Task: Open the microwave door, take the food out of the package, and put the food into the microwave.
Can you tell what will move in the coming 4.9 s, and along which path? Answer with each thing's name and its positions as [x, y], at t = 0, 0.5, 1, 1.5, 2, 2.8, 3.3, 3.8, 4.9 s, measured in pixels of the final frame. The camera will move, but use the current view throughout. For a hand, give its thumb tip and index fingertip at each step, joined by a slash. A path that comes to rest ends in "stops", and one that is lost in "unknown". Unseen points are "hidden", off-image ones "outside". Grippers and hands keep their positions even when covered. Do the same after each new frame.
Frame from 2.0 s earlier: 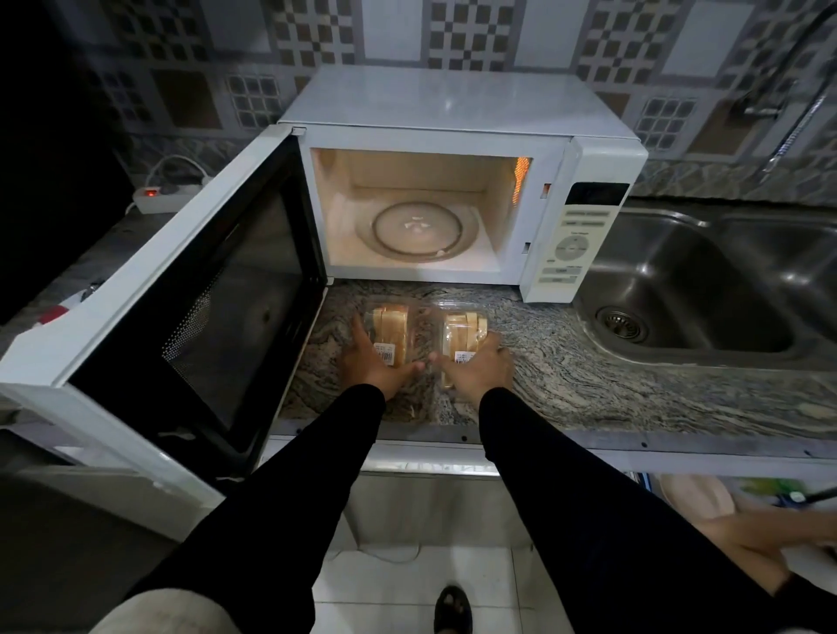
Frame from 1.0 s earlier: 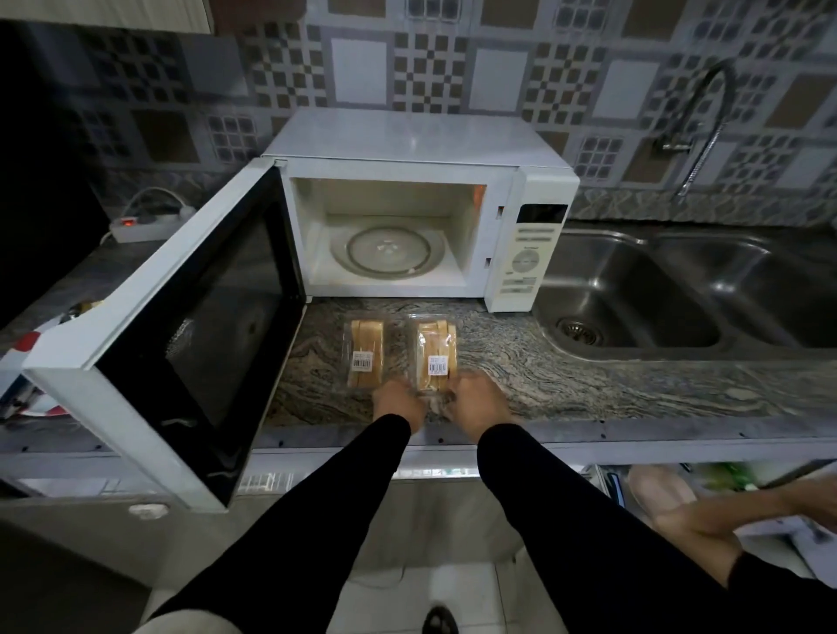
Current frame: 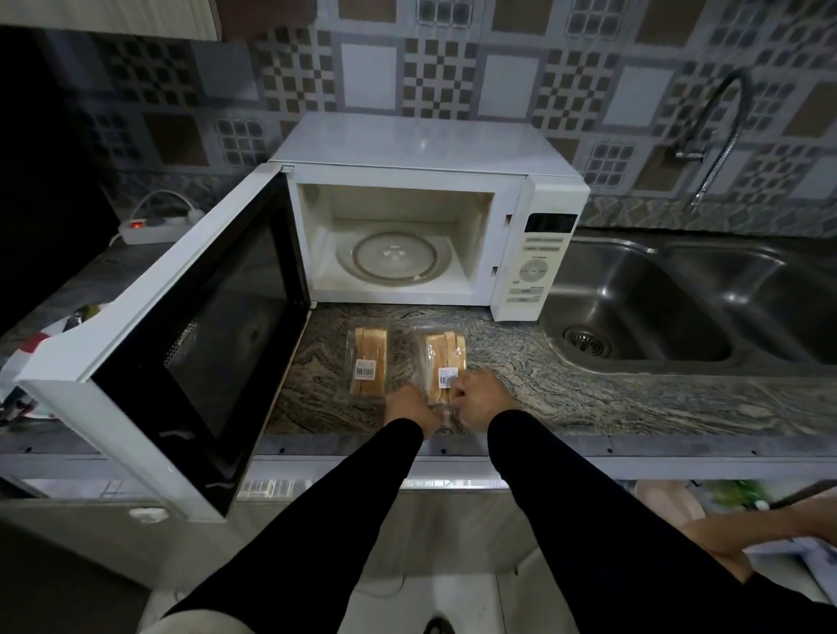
clear plastic sandwich box: [442, 366] [440, 353] [443, 343] [442, 343] [450, 341] [430, 359] [433, 347] stops
triangular sandwich: [445, 362] [445, 362] [440, 363] [437, 361] [450, 355] [506, 370] [493, 293] [432, 238] [420, 241]
left hand: [442, 413]/[419, 405] [436, 368]/[395, 338] [435, 285]/[432, 276] [434, 279]/[436, 281] [430, 292]/[440, 291] [416, 347]/[433, 337] [382, 331]/[384, 311] [370, 304]/[366, 302] [371, 309]/[359, 313]
right hand: [462, 397]/[456, 407] [457, 332]/[453, 325] [421, 341]/[472, 331] [430, 348]/[460, 340] [437, 327]/[460, 332] [509, 340]/[534, 345] [493, 261]/[520, 265] [431, 212]/[454, 217] [413, 231]/[433, 230]

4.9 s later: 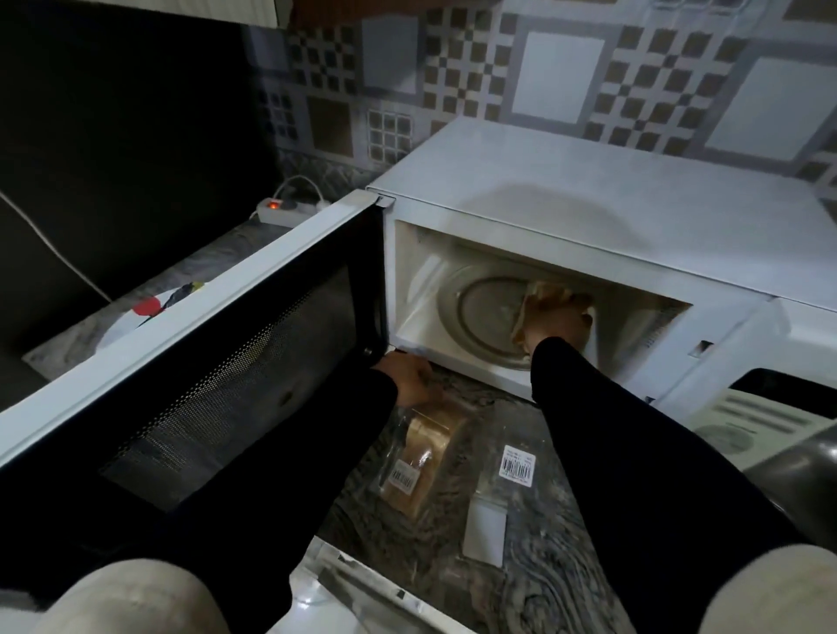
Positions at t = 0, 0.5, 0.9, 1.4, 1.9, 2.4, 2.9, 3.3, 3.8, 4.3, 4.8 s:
clear plastic sandwich box: [416, 461] [416, 461] [416, 461] [401, 485] [403, 483] [392, 499] [389, 499] [391, 486] [392, 479] [386, 478] [374, 495]
triangular sandwich: [547, 314] [536, 323] [519, 346] stops
triangular sandwich: [418, 461] [418, 461] [418, 461] [418, 461] [418, 461] [418, 461] [422, 476] [414, 470] [415, 464] [400, 520] [448, 497]
left hand: [447, 390]/[435, 384] [424, 386]/[423, 383] [390, 444]/[385, 424] [379, 496]/[379, 464] [382, 518]/[376, 470] [394, 518]/[374, 452] [389, 430]/[402, 417] [387, 426]/[403, 419] [388, 421]/[404, 426] [378, 426]/[395, 422] [386, 429]/[402, 423]
right hand: [541, 299]/[572, 301] [538, 282]/[586, 279] [400, 450]/[403, 443] [409, 522]/[399, 516] [403, 515]/[400, 508] [405, 484]/[397, 500] [437, 482]/[456, 473] [445, 465]/[456, 453] [420, 441]/[434, 451] [384, 464]/[411, 501] [455, 439]/[480, 475]

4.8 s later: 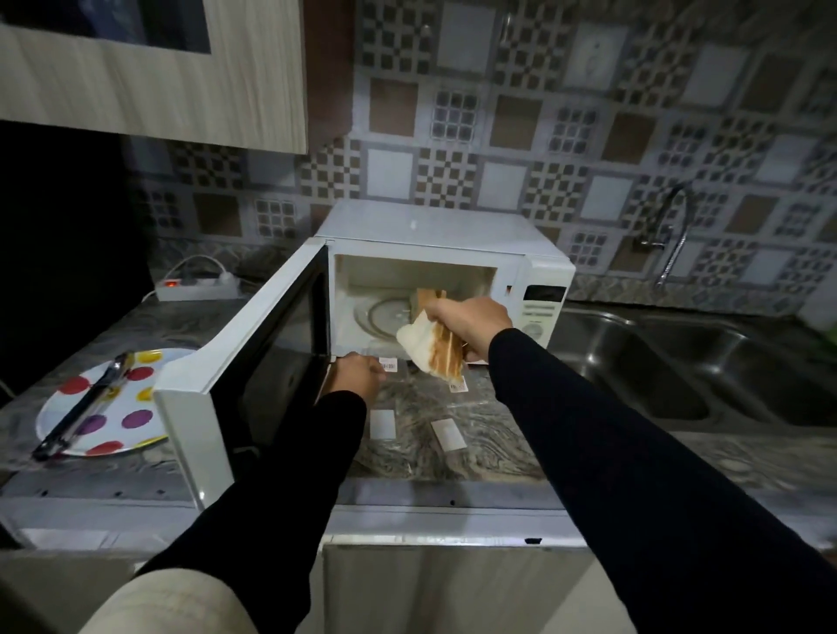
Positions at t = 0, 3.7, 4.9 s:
triangular sandwich: [433, 348] [392, 310] [392, 310]
left hand: [373, 369]/[378, 368] [364, 416]/[351, 413] [355, 417]/[337, 411]
right hand: [432, 311]/[445, 324] [391, 404]/[396, 392] [399, 423]/[398, 426]

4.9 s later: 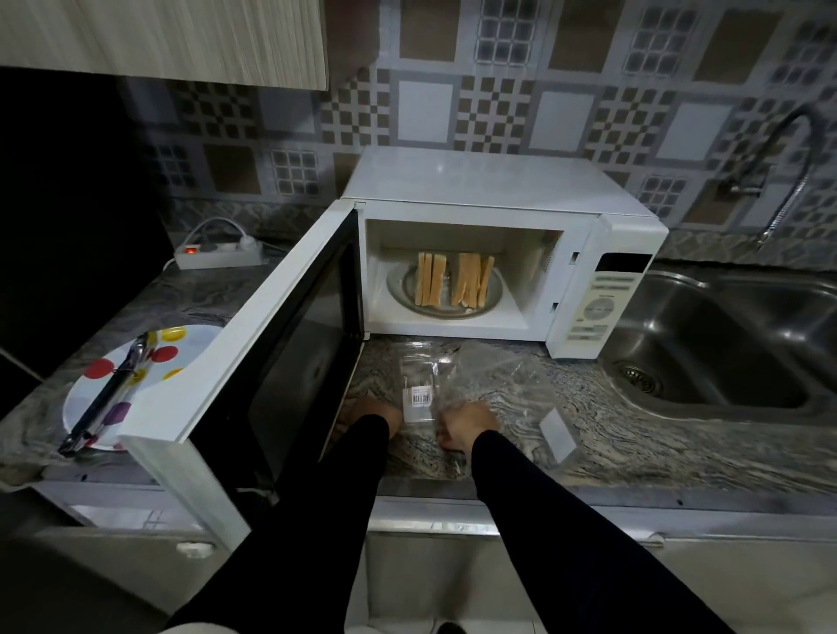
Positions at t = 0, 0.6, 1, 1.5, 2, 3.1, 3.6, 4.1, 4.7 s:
clear plastic sandwich box: [530, 412] [530, 412] [530, 412] [577, 432] [578, 426] [587, 407] [571, 402] [535, 398] [515, 390]
left hand: [394, 405]/[373, 396] [391, 413]/[372, 403] [376, 376]/[371, 377] [444, 356]/[441, 368] [491, 379]/[491, 380] [496, 424]/[503, 417] [496, 418]/[493, 416] [452, 376]/[420, 373] [449, 400]/[382, 385]
right hand: [442, 413]/[442, 419] [444, 428]/[439, 426] [467, 414]/[466, 419] [551, 386]/[574, 382] [533, 404]/[538, 410] [545, 420]/[548, 420] [544, 413]/[546, 425] [510, 402]/[518, 416] [455, 398]/[512, 347]

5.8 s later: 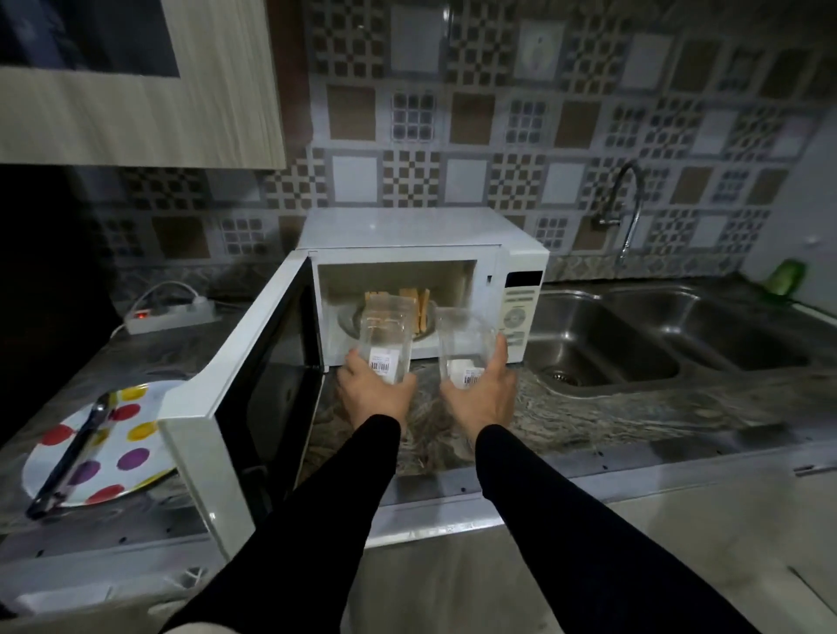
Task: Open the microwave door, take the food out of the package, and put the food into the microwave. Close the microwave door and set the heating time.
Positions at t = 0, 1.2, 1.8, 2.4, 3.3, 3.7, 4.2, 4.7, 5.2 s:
white microwave door with dark window: [265, 388] [265, 388] [265, 388] [265, 388] [396, 354] [411, 319] [408, 309] [403, 307] [401, 309]
clear plastic sandwich box: [466, 350] [449, 203] [440, 198] [439, 208] stops
clear plastic sandwich box: [386, 341] [375, 196] [371, 198] [370, 207] stops
left hand: [413, 373]/[358, 353] [401, 215]/[350, 208] [399, 202]/[333, 197] [268, 272]/[288, 269] [349, 269]/[349, 260] [384, 264]/[362, 250] [422, 273]/[409, 228] stops
right hand: [440, 374]/[503, 333] [432, 207]/[472, 187] [427, 197]/[465, 178] [361, 239]/[374, 228] [417, 298]/[405, 275] [475, 276]/[472, 246] [479, 275]/[487, 230] [473, 268]/[483, 233] [473, 269]/[483, 235]

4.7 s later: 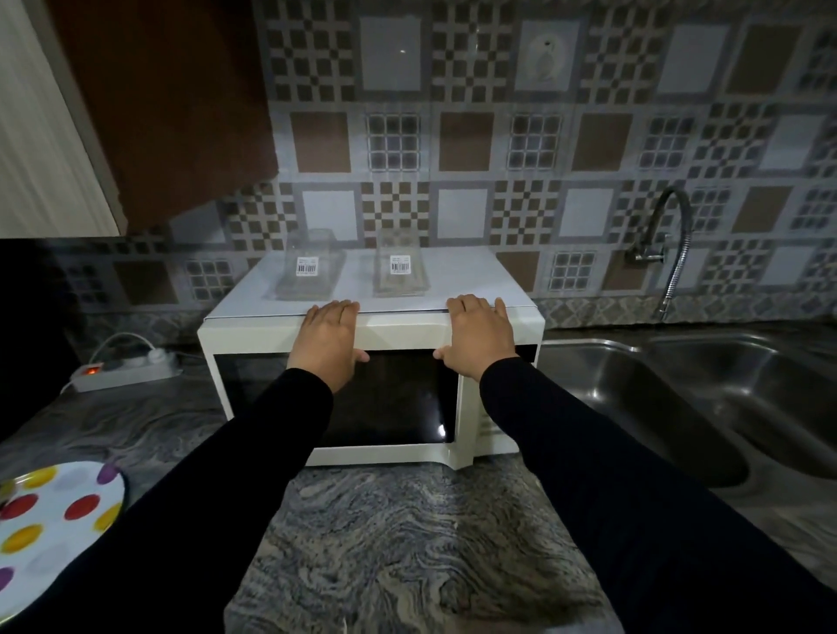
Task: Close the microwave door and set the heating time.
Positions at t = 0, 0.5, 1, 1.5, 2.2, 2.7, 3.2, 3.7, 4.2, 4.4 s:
left hand: [364, 350]/[352, 297] [367, 347]/[353, 297] [360, 343]/[352, 297] [366, 432]/[358, 371] [423, 514]/[370, 482] [431, 517]/[371, 481] stops
right hand: [434, 347]/[450, 298] [434, 348]/[451, 301] [451, 337]/[453, 298] [469, 404]/[482, 352] [499, 441]/[511, 432] [501, 430]/[507, 427] [499, 425]/[510, 428] [498, 429]/[505, 428] [496, 407]/[505, 410] [500, 403]/[507, 408]

